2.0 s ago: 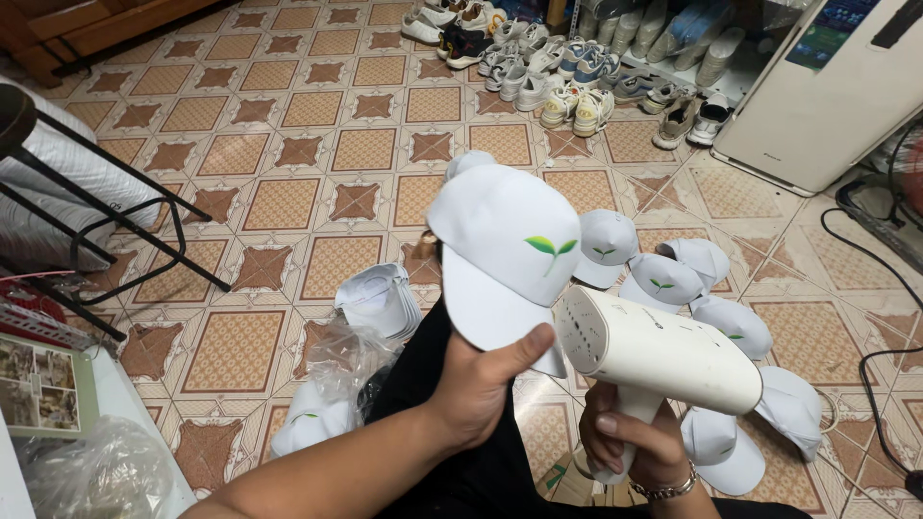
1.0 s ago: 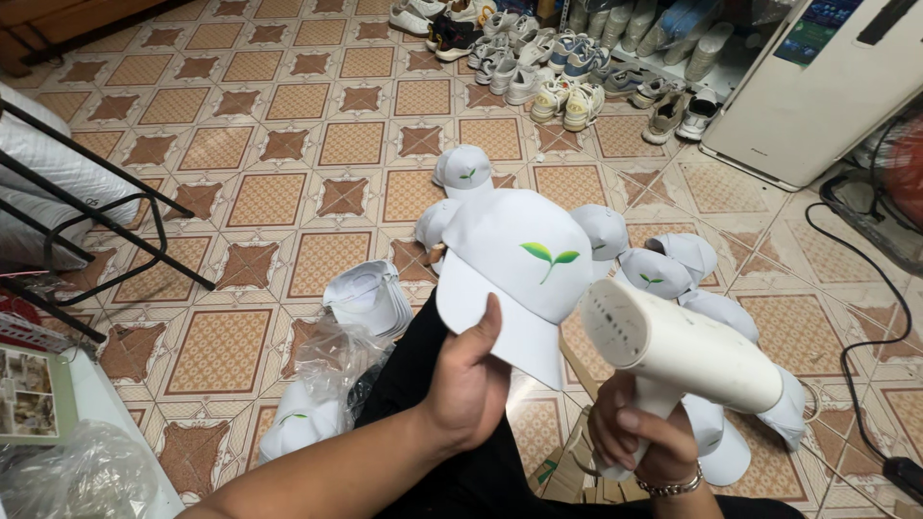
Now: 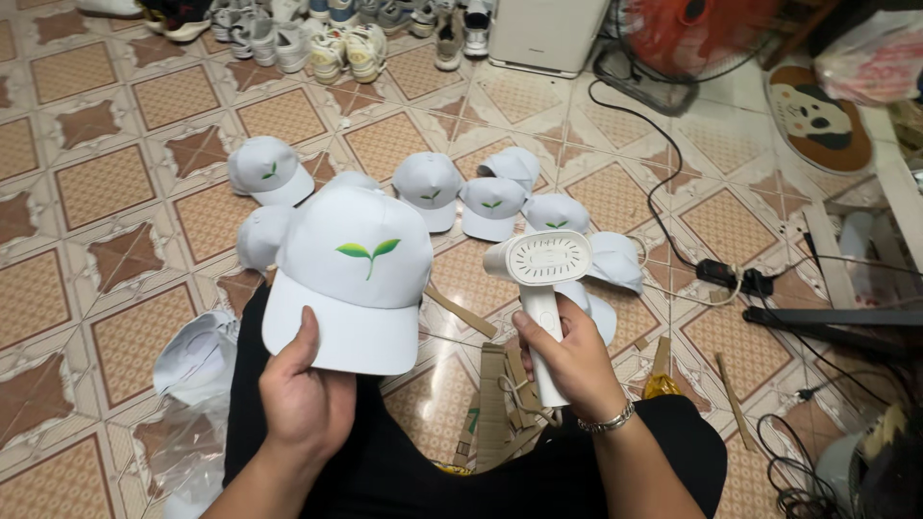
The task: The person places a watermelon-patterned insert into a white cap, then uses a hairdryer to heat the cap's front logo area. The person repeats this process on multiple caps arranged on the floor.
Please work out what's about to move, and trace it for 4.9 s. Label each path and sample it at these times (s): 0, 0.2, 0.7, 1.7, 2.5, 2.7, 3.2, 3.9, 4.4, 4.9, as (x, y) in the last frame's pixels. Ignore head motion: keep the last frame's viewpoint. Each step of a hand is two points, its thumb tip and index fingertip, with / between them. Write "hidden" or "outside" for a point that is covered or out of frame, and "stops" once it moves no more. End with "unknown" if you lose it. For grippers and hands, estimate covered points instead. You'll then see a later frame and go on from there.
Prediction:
white cap with green sprout logo: (350, 278) (396, 267) (501, 233) (537, 241) (532, 242) (532, 243) (529, 238) (536, 243) (533, 243) (480, 342)
white handheld steamer: (534, 262) (566, 265) (662, 272) (600, 306) (605, 294) (650, 279) (628, 288) (657, 278) (687, 274) (655, 268)
white steamer water tank: (549, 258) (587, 264) (735, 291) (641, 349) (649, 329) (706, 307) (677, 314) (710, 305) (723, 292) (692, 281)
left hand: (300, 310)/(326, 274) (360, 284)/(382, 259) (482, 228)/(492, 220) (492, 273)/(514, 250) (490, 274)/(513, 248) (491, 276)/(512, 249) (492, 276)/(514, 249) (492, 275)/(515, 248) (487, 270)/(501, 246) (473, 321)/(470, 306)
right hand: (520, 318)/(522, 312) (563, 311)/(548, 301) (693, 323)/(627, 308) (580, 360)/(589, 328) (591, 346)/(609, 311) (602, 325)/(607, 306) (593, 341)/(603, 310) (608, 326)/(615, 309) (669, 312)/(654, 313) (634, 313)/(623, 298)

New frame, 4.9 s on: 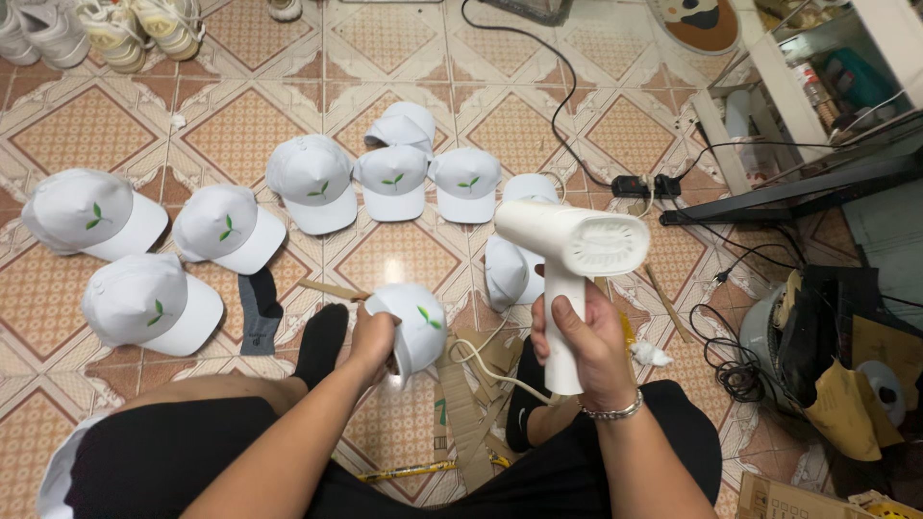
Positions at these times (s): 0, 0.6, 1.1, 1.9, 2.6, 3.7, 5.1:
white cap with green sprout logo: (411, 324) (406, 364) (464, 391) stops
white handheld steamer: (565, 238) (562, 250) (498, 258) (548, 226) (563, 247) (560, 227) (513, 237)
white steamer water tank: (606, 245) (578, 258) (460, 284) (393, 246) (404, 251) (408, 257) (468, 266)
left hand: (393, 317)/(386, 298) (393, 343)/(353, 303) (501, 293)/(455, 249) (341, 215)/(384, 204) (354, 219)/(403, 205) (365, 227)/(396, 225) (468, 298)/(469, 239)
right hand: (555, 300)/(540, 275) (524, 320)/(544, 291) (482, 326)/(508, 282) (570, 290)/(538, 288) (618, 314)/(548, 293) (580, 285)/(549, 281) (481, 308)/(509, 269)

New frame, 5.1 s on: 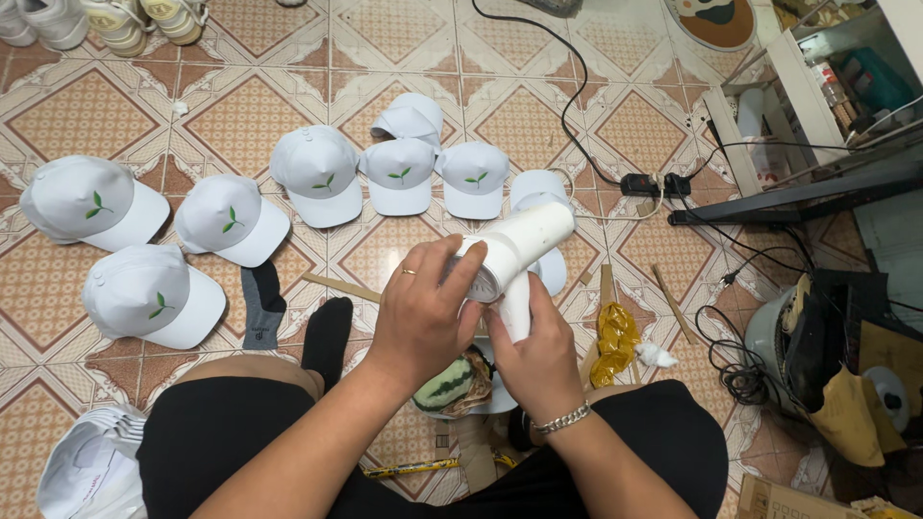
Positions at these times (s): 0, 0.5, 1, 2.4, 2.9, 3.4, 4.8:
white handheld steamer: (522, 242) (508, 247) (506, 257) (511, 255) (506, 258) (510, 261) (489, 275)
white steamer water tank: (477, 271) (465, 269) (475, 276) (476, 308) (470, 313) (476, 318) (475, 351)
left hand: (476, 302)/(479, 244) (500, 282)/(450, 236) (505, 306)/(491, 238) (509, 329)/(470, 266) (501, 344)/(466, 274) (494, 340)/(476, 268) (509, 378)/(497, 309)
right hand: (488, 312)/(516, 274) (477, 323)/(514, 276) (483, 330)/(506, 281) (491, 324)/(529, 275) (498, 327)/(524, 279) (498, 331)/(525, 282) (482, 358)/(515, 293)

